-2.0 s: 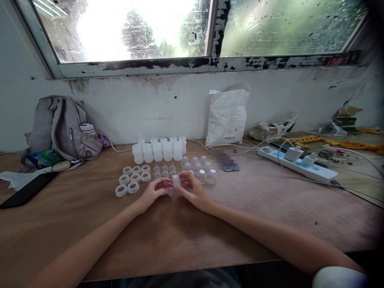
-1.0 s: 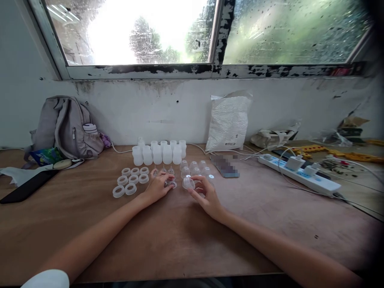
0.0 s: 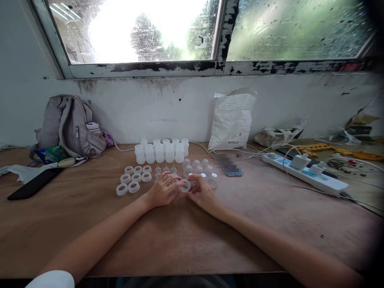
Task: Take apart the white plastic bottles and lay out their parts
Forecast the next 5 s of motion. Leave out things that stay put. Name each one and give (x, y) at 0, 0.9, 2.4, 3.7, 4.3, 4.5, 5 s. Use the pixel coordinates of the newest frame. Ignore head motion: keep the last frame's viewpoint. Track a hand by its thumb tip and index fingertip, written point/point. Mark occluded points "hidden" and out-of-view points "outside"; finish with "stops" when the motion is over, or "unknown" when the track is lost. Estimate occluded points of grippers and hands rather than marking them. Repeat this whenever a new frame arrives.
white plastic screw ring: (184, 186) (146, 187) (135, 184) stops
white plastic bottle body: (144, 146) (144, 146) (180, 170) (178, 193) (179, 192) (178, 190) (179, 184)
clear plastic dome cap: (143, 138) (143, 138) (170, 144) (173, 164) stops
white plastic screw ring: hidden hidden (172, 151) (173, 170) stops
left hand: (178, 190)/(184, 185) (147, 190)/(147, 189) (171, 140)/(175, 142) (182, 158)/(181, 153) (186, 158)/(185, 155) (186, 157)/(185, 155) (183, 156)/(180, 155)
right hand: (186, 191)/(189, 178) (187, 195)/(183, 182) (186, 169)/(178, 168) (179, 191)/(170, 192) (171, 197)/(169, 193) (170, 195)/(170, 194) (171, 191)/(175, 186)

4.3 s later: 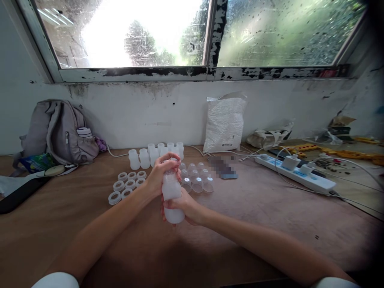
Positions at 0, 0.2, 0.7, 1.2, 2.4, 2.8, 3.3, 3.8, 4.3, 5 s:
white plastic bottle body: (173, 200) (173, 198) (173, 191) (174, 191) (209, 150) (197, 158) (182, 197) (180, 190) (174, 180) (182, 164)
clear plastic dome cap: (170, 170) (170, 169) (169, 169) (167, 169) (189, 198) stops
white plastic screw ring: (170, 178) (170, 177) (170, 175) (169, 175) (213, 140) (198, 146) (177, 173) (174, 169) (164, 162) (164, 159)
clear silicone nipple: hidden hidden hidden hidden (216, 133) (199, 138) (175, 166) (173, 164) (160, 154) (157, 156)
left hand: (180, 164)/(178, 160) (180, 163)/(178, 161) (177, 161)/(174, 160) (176, 160)/(176, 156) (189, 204)/(196, 193) (182, 162)/(180, 158) (183, 181)/(191, 174) (188, 173)/(187, 174) (173, 158)/(172, 160) (168, 151)/(171, 155)
right hand: (165, 205)/(163, 201) (164, 203)/(164, 202) (165, 198)/(169, 192) (166, 197)/(168, 194) (197, 153)/(198, 154) (187, 163)/(189, 162) (179, 204)/(171, 199) (172, 197)/(171, 192) (178, 168)/(164, 181) (187, 161)/(186, 157)

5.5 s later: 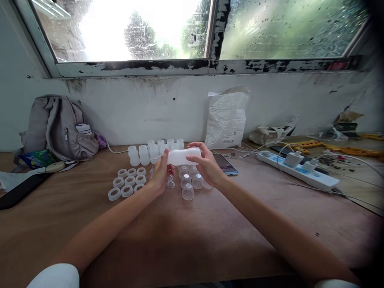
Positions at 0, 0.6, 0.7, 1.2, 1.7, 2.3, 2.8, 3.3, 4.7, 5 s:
white plastic bottle body: (185, 157) (187, 155) (189, 157) (190, 152) (189, 155) (182, 160) (141, 118) (140, 146) stops
white plastic screw ring: (167, 158) (168, 153) (170, 154) (164, 157) (167, 193) (167, 200) (167, 200) (167, 200) (155, 200) (155, 206)
clear silicone nipple: (160, 158) (161, 154) (163, 155) (165, 174) (166, 190) (167, 196) (167, 196) (167, 196) (160, 200) (160, 206)
left hand: (167, 151)/(174, 157) (173, 152)/(172, 149) (177, 155)/(174, 147) (168, 154)/(168, 159) (166, 204)/(173, 193) (179, 167)/(176, 149) (138, 113)/(134, 110) (143, 144)/(142, 139) (155, 209)/(158, 193) (156, 216)/(159, 198)
right hand: (188, 153)/(190, 148) (197, 145)/(194, 147) (197, 142)/(190, 149) (192, 150)/(193, 145) (195, 147)/(193, 149) (191, 150)/(188, 156) (191, 151)/(191, 149) (190, 157)/(191, 152) (163, 202)/(164, 200) (163, 207)/(162, 206)

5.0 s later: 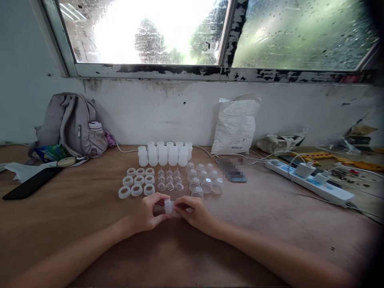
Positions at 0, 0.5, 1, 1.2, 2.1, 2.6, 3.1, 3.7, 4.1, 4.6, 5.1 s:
white plastic screw ring: (168, 206) (170, 212) (170, 208) (171, 206) (171, 206) (169, 201) (170, 204) (173, 200) (172, 201) (168, 206) (146, 200)
clear silicone nipple: (173, 207) (174, 211) (174, 208) (176, 206) (175, 204) (165, 201) (163, 205) (155, 199) (160, 195) stops
left hand: (169, 217)/(171, 199) (170, 223)/(173, 204) (173, 219)/(174, 203) (175, 215)/(174, 202) (176, 217)/(172, 202) (172, 211)/(170, 193) (171, 215)/(172, 197) (155, 199)/(157, 193) (160, 196)/(161, 191) (165, 215)/(168, 208) (153, 205)/(145, 205)
right hand: (175, 208)/(174, 207) (175, 212)/(173, 214) (176, 210)/(177, 205) (177, 206)/(181, 204) (174, 207)/(179, 208) (174, 202)/(175, 201) (172, 214)/(171, 196) (175, 207)/(172, 195) (174, 209)/(170, 197) (173, 212)/(169, 201) (176, 210)/(170, 203)

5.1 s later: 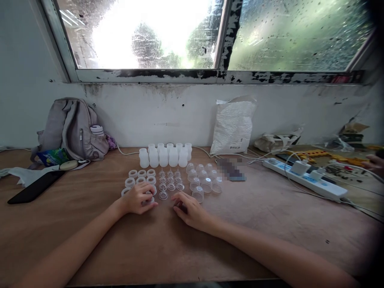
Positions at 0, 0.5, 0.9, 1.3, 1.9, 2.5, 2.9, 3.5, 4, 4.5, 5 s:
white plastic screw ring: (149, 200) (150, 202) (151, 203) (150, 202) (150, 201) (150, 190) (144, 185) (159, 187) (164, 191) stops
clear silicone nipple: (164, 194) (164, 194) (164, 194) (164, 194) (164, 194) (164, 194) (164, 194) (170, 184) (165, 189) stops
left hand: (156, 204)/(149, 205) (155, 197)/(152, 198) (156, 196)/(156, 197) (148, 189)/(149, 190) (152, 206)/(153, 197) (151, 192)/(156, 182) (141, 177)/(151, 180) (157, 187)/(160, 179) (161, 191)/(165, 183) (160, 189)/(165, 190) (164, 193)/(163, 194)
right hand: (178, 209)/(173, 202) (178, 209)/(172, 203) (177, 211)/(172, 214) (177, 213)/(172, 215) (164, 198)/(163, 191) (177, 179)/(175, 177) (164, 198)/(164, 191) (174, 188)/(170, 180) (174, 194)/(161, 185) (167, 198)/(166, 193) (172, 190)/(171, 191)

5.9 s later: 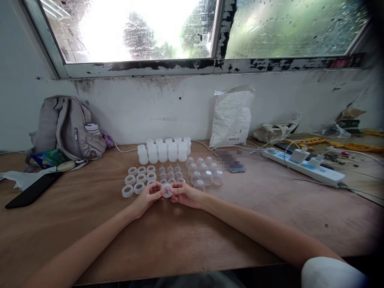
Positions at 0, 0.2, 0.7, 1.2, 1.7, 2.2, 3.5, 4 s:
left hand: (166, 191)/(165, 191) (166, 192)/(165, 191) (165, 195)/(168, 195) (165, 191)/(168, 194) (157, 194)/(164, 194) (160, 199)/(165, 194) (166, 198)/(167, 186) (165, 194)/(162, 184)
right hand: (171, 191)/(169, 190) (171, 191)/(170, 192) (171, 194)/(171, 195) (171, 190)/(172, 193) (170, 200)/(165, 195) (167, 204)/(165, 185) (168, 196)/(168, 189) (190, 139)/(189, 133)

